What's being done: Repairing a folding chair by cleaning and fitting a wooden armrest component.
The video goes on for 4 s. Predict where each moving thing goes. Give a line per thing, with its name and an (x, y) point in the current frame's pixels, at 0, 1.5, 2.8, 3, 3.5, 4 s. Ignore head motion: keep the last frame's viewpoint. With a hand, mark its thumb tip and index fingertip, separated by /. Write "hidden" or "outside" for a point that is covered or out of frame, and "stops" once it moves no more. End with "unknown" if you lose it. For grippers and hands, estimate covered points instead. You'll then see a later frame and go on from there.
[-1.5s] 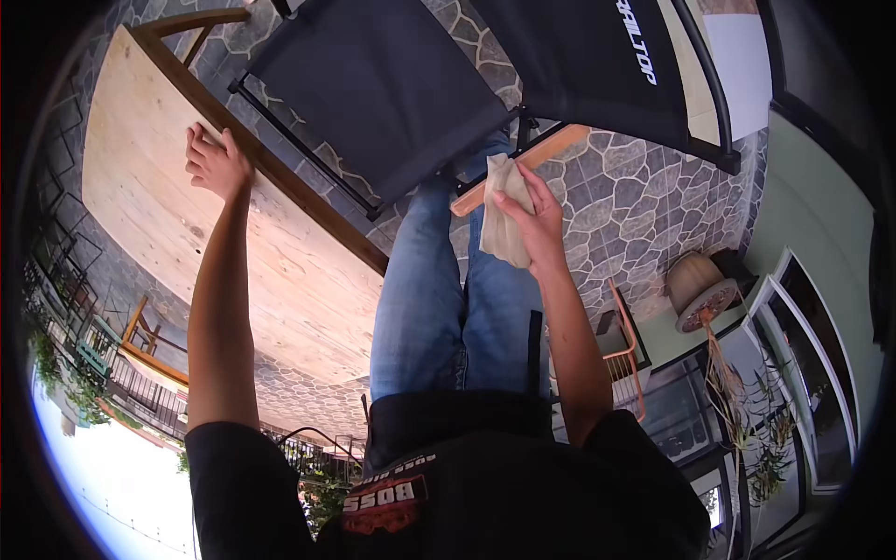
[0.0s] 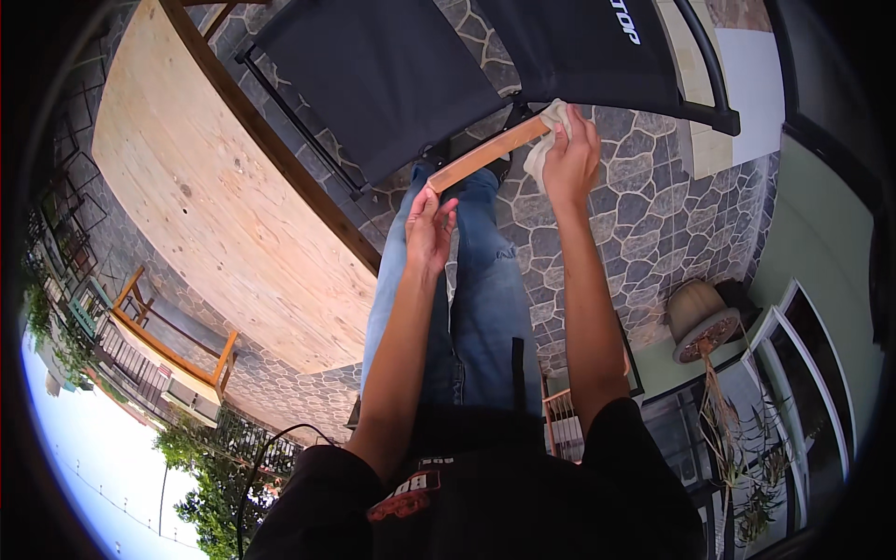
beige cleaning cloth: (546, 147) (574, 144) (439, 210) (556, 154) (459, 181) (560, 150)
right hand: (560, 129)/(570, 104) (579, 127)/(584, 106) (455, 201)/(454, 172) (573, 134)/(587, 114) (452, 204)/(444, 173) (575, 134)/(582, 110)

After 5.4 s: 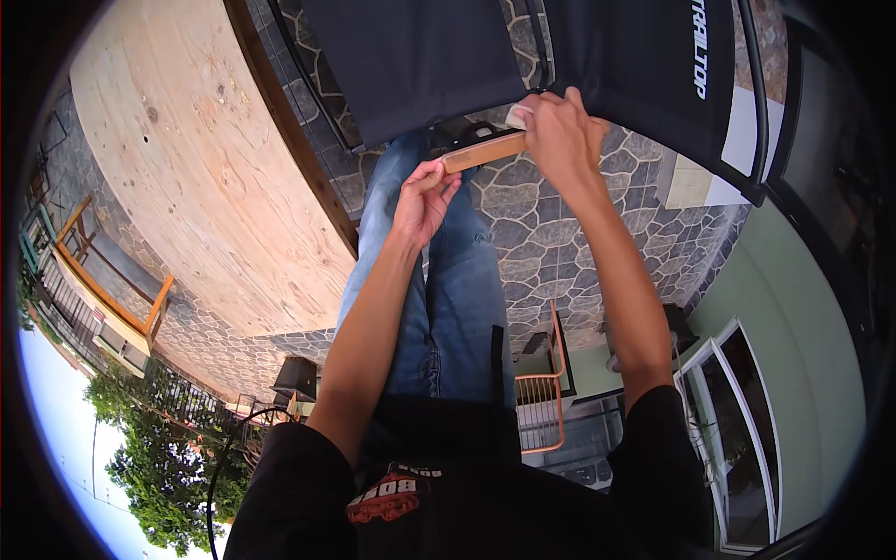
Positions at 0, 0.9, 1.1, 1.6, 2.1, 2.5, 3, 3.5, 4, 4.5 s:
beige cleaning cloth: (521, 115) (598, 174) (588, 151) (554, 153) (587, 153) (528, 141) (550, 146) (494, 187) (512, 159) (439, 200)
left hand: (436, 163)/(443, 158) (432, 162)/(436, 164) (425, 160)/(429, 162) (411, 160)/(418, 158) (409, 158)/(417, 157) (411, 159)/(420, 159) (413, 160)/(421, 158) (408, 160)/(420, 154) (419, 162)/(431, 156) (420, 160)/(434, 155)
right hand: (524, 116)/(528, 111) (621, 155)/(619, 153) (616, 117)/(615, 111) (591, 131)/(592, 123) (614, 145)/(611, 139) (568, 135)/(567, 127) (589, 135)/(593, 127) (523, 168)/(529, 156) (548, 143)/(553, 134) (467, 169)/(473, 155)

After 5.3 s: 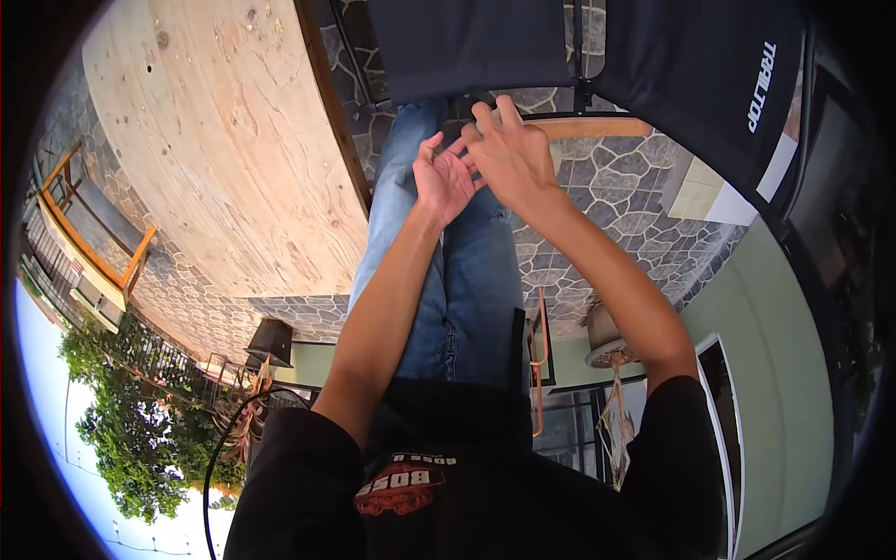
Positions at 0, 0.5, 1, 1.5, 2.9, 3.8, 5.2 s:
beige cleaning cloth: (480, 165) (489, 161) (568, 130) (572, 141) (579, 135) (566, 130) (642, 115)
left hand: (437, 132)/(481, 130) (455, 133)/(486, 133) (473, 133)/(483, 137) (465, 124)/(478, 130) (471, 127)/(483, 135) (505, 144)/(517, 148) (507, 150)/(526, 149)
right hand: (483, 148)/(478, 135) (501, 163)/(495, 151) (565, 128)/(568, 107) (571, 142)/(577, 125) (576, 141)/(583, 125) (527, 128)/(525, 125) (611, 118)/(610, 115)

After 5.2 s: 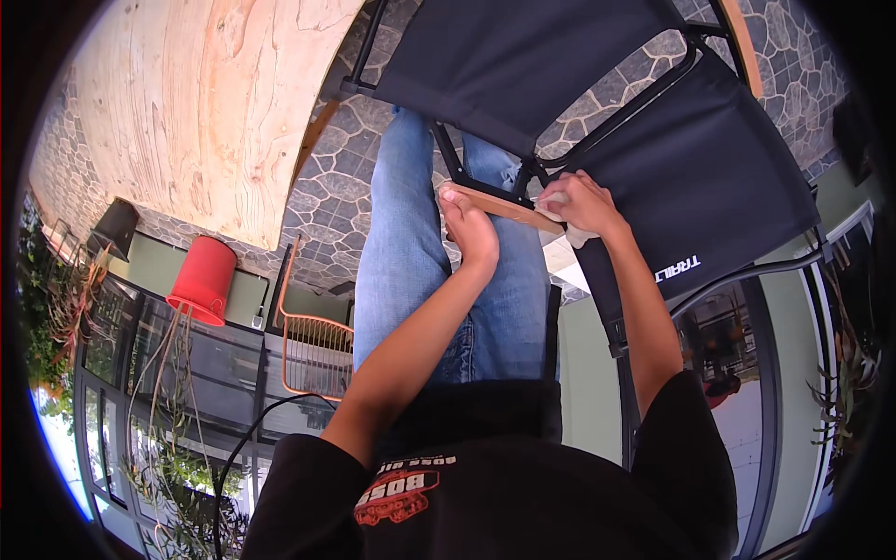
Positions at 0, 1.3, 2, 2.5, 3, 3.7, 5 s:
beige cleaning cloth: (566, 217) (583, 213) (535, 209) (522, 207) (485, 183) (525, 193) (453, 128)
right hand: (540, 205)/(541, 199) (553, 207)/(550, 201) (518, 190)/(515, 184) (501, 193)/(499, 186) (474, 174)/(471, 166) (502, 176)/(499, 172) (442, 133)/(446, 125)

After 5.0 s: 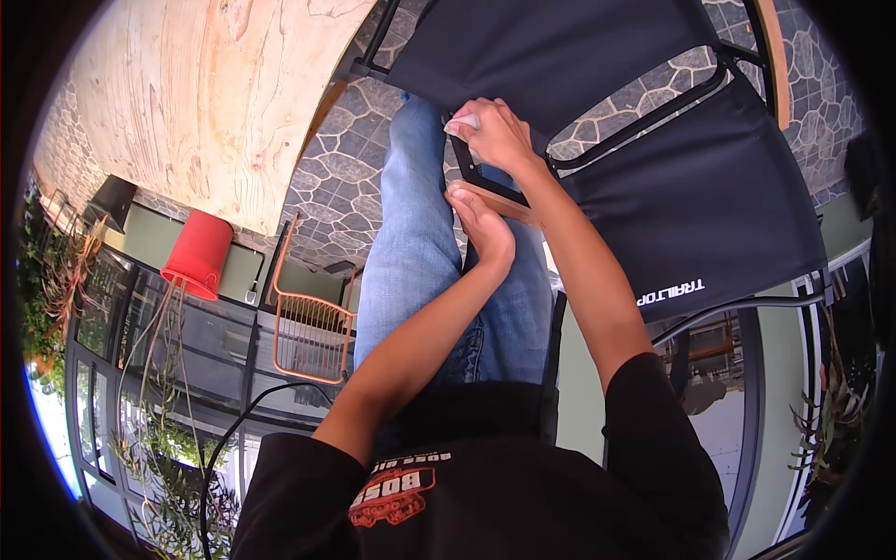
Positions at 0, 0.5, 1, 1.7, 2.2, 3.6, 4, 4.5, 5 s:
beige cleaning cloth: (466, 125) (491, 137) (478, 139) (529, 167) (485, 121) (539, 192) (549, 214) (546, 192) (554, 193)
left hand: (452, 191)/(461, 181) (463, 187)/(463, 179) (484, 183)/(504, 180) (503, 179)/(515, 194) (506, 182)/(515, 197) (445, 191)/(462, 185) (440, 196)/(467, 187) (448, 195)/(481, 195) (457, 197)/(472, 186)
right hand: (454, 129)/(459, 121) (459, 121)/(467, 112) (464, 136)/(465, 124) (489, 157)/(497, 149) (462, 109)/(466, 103) (535, 174)/(544, 169) (546, 191)/(548, 181) (542, 175)/(542, 170) (538, 177)/(538, 170)

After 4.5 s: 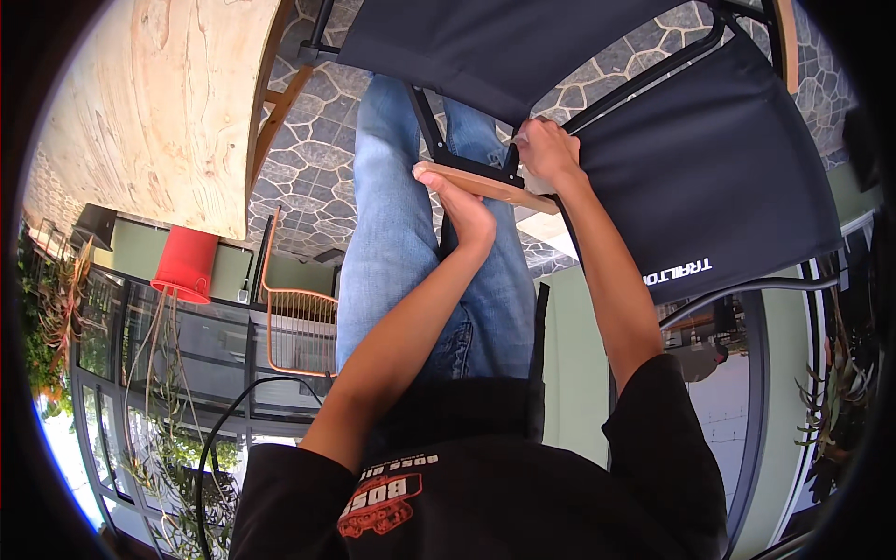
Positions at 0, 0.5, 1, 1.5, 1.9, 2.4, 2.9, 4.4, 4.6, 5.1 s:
beige cleaning cloth: (529, 165) (538, 166) (548, 163) (547, 157) (547, 153) (553, 181) (460, 236) (489, 128) (486, 139) (477, 130)
left hand: (417, 178)/(457, 173) (429, 178)/(447, 164) (432, 175)/(466, 169) (438, 171)/(480, 173) (446, 171)/(487, 183) (428, 167)/(439, 167) (444, 154)/(444, 133) (558, 131)/(556, 107) (566, 133)/(551, 103) (567, 137)/(549, 107)
right hand: (523, 147)/(524, 141) (519, 149)/(519, 142) (508, 161)/(503, 154) (510, 147)/(505, 132) (518, 146)/(517, 130) (561, 138)/(554, 136) (491, 217)/(486, 192) (524, 135)/(526, 127) (519, 144)/(523, 135) (513, 137)/(516, 127)

